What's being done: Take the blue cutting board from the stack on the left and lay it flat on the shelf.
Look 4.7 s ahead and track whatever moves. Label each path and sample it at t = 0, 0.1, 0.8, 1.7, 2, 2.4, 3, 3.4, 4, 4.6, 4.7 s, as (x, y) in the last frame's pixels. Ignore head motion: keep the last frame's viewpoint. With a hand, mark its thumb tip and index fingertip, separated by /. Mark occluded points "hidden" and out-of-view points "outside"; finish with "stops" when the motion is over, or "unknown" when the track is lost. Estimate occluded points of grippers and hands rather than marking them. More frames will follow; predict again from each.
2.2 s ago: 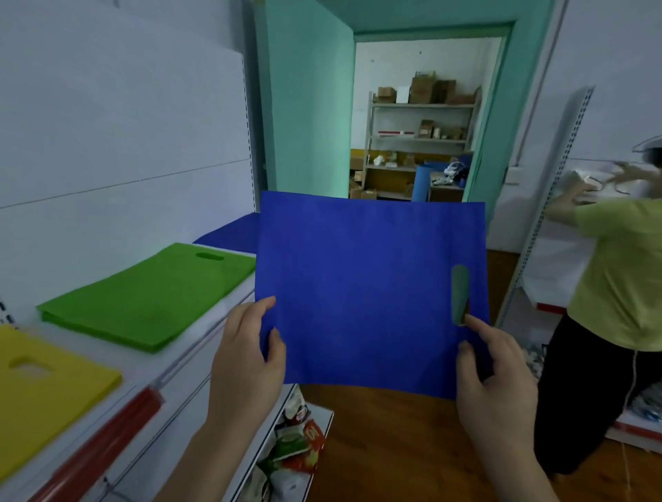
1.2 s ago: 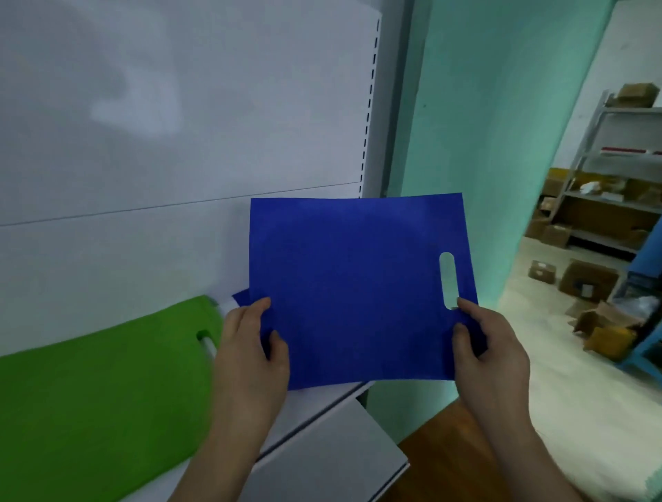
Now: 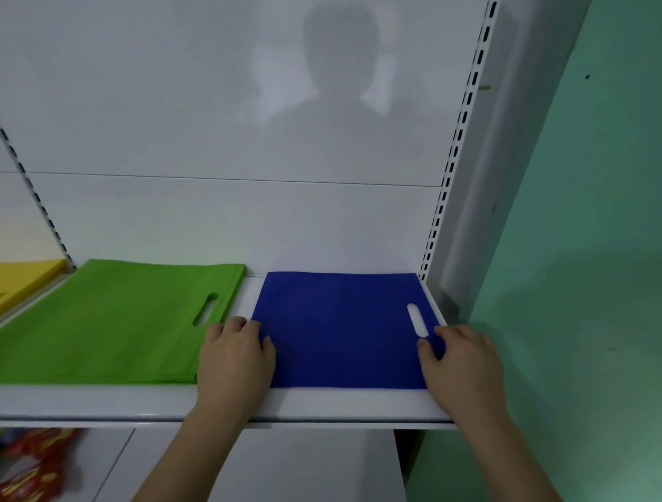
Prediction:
blue flat bag with handle slot (cutting board): (344, 328) (344, 328) (323, 308) stops
left hand: (263, 340)/(258, 343) (268, 338)/(260, 345) (260, 334)/(246, 308) outside outside outside unknown
right hand: (425, 341)/(436, 333) (418, 341)/(435, 330) (410, 327)/(421, 311) outside outside outside outside outside outside outside outside

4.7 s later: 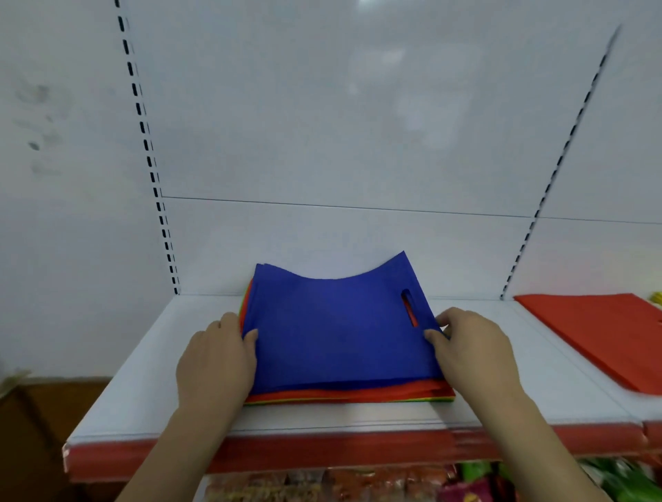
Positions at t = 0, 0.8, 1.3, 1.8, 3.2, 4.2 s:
blue flat bag with handle slot (cutting board): (336, 328) (349, 285) (354, 278) (561, 308) outside outside
left hand: (251, 325)/(234, 339) (235, 312)/(245, 290) (250, 314)/(244, 282) (435, 340)/(431, 297) outside outside
right hand: (430, 325)/(436, 325) (461, 323)/(452, 295) (456, 324)/(464, 289) outside unknown

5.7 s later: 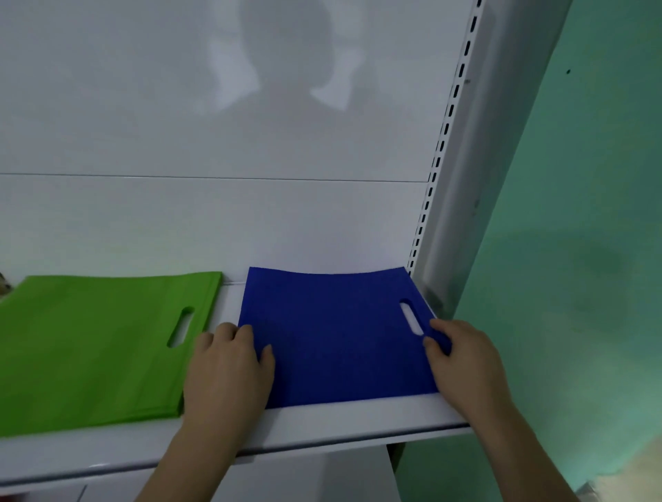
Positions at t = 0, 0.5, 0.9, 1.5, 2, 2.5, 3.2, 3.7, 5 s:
blue flat bag with handle slot (cutting board): (336, 334) (342, 334) (155, 348) stops
left hand: (264, 356)/(249, 353) (266, 341)/(251, 352) (253, 347)/(238, 331) outside unknown
right hand: (429, 336)/(432, 317) (423, 339)/(430, 336) (423, 329)/(426, 305) (176, 413)/(198, 350) outside unknown

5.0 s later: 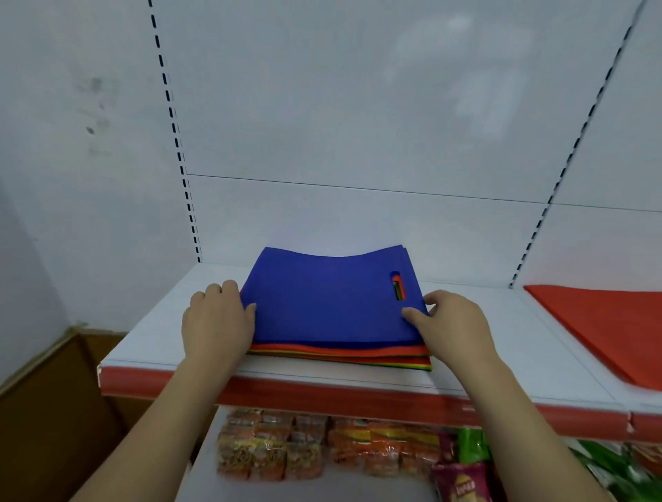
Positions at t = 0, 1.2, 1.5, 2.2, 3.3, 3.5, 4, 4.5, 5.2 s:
blue flat bag with handle slot (cutting board): (333, 298) (319, 258) (328, 255) (612, 339) outside outside hidden outside outside
left hand: (252, 299)/(234, 302) (214, 290)/(212, 262) (216, 290)/(212, 258) (433, 336)/(436, 288) outside outside outside outside outside
right hand: (407, 304)/(422, 306) (426, 321)/(430, 290) (436, 326)/(442, 292) outside unknown

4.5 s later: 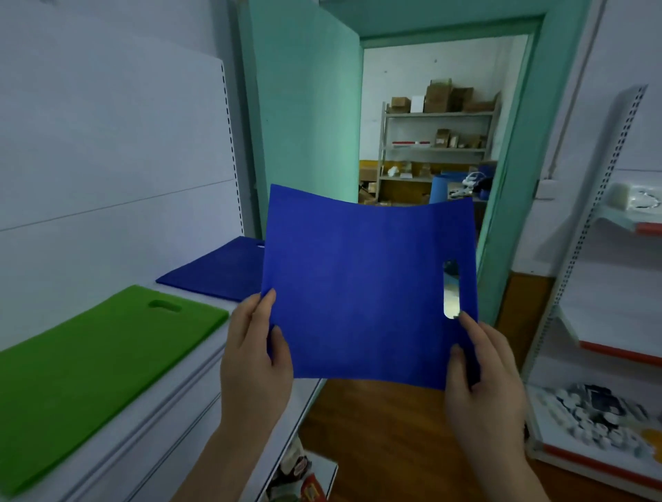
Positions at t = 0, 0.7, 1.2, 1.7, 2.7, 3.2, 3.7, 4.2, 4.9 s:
blue flat bag with handle slot (cutting board): (370, 291) (269, 243) (234, 278) (232, 286) (222, 272) stops
left hand: (274, 328)/(270, 291) (228, 264)/(216, 242) (231, 280)/(205, 277) (233, 276)/(225, 292) (246, 270)/(223, 266) (261, 332)/(225, 338) outside unknown
right hand: (454, 348)/(461, 313) (330, 236)/(324, 225) (292, 244)/(284, 237) (288, 250)/(283, 246) (283, 236)/(273, 224) (272, 270)/(248, 261) (258, 384)/(191, 376) unknown

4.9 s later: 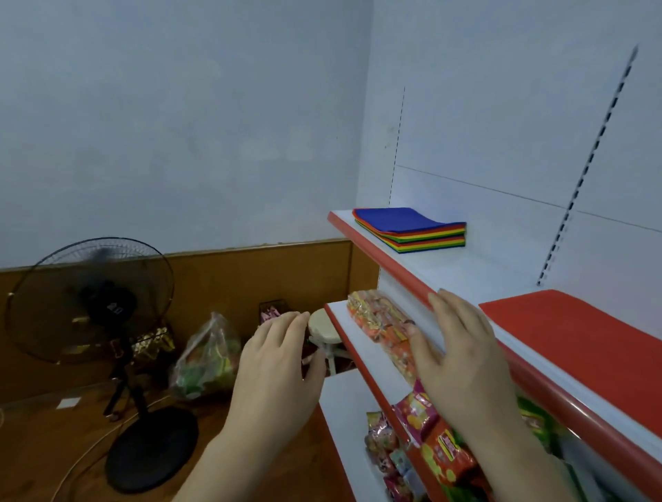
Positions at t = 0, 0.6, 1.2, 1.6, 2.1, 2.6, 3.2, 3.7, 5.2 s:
blue flat bag with handle slot (cutting board): (401, 219) (401, 219) (401, 219) (401, 219) (397, 223) (399, 213) (387, 194) (401, 200) hidden
left hand: (325, 345)/(310, 306) (310, 243)/(307, 225) (334, 206)/(336, 197) (358, 203)/(361, 195) (375, 211)/(368, 210) (371, 205)/(373, 204) (357, 197)/(362, 191) (371, 203)/(377, 194) outside
right hand: (415, 327)/(429, 292) (357, 236)/(373, 227) (378, 212)/(392, 204) (399, 214)/(415, 211) (410, 226)/(420, 230) (412, 217)/(408, 221) (385, 214)/(391, 204) (381, 225)/(394, 214) unknown

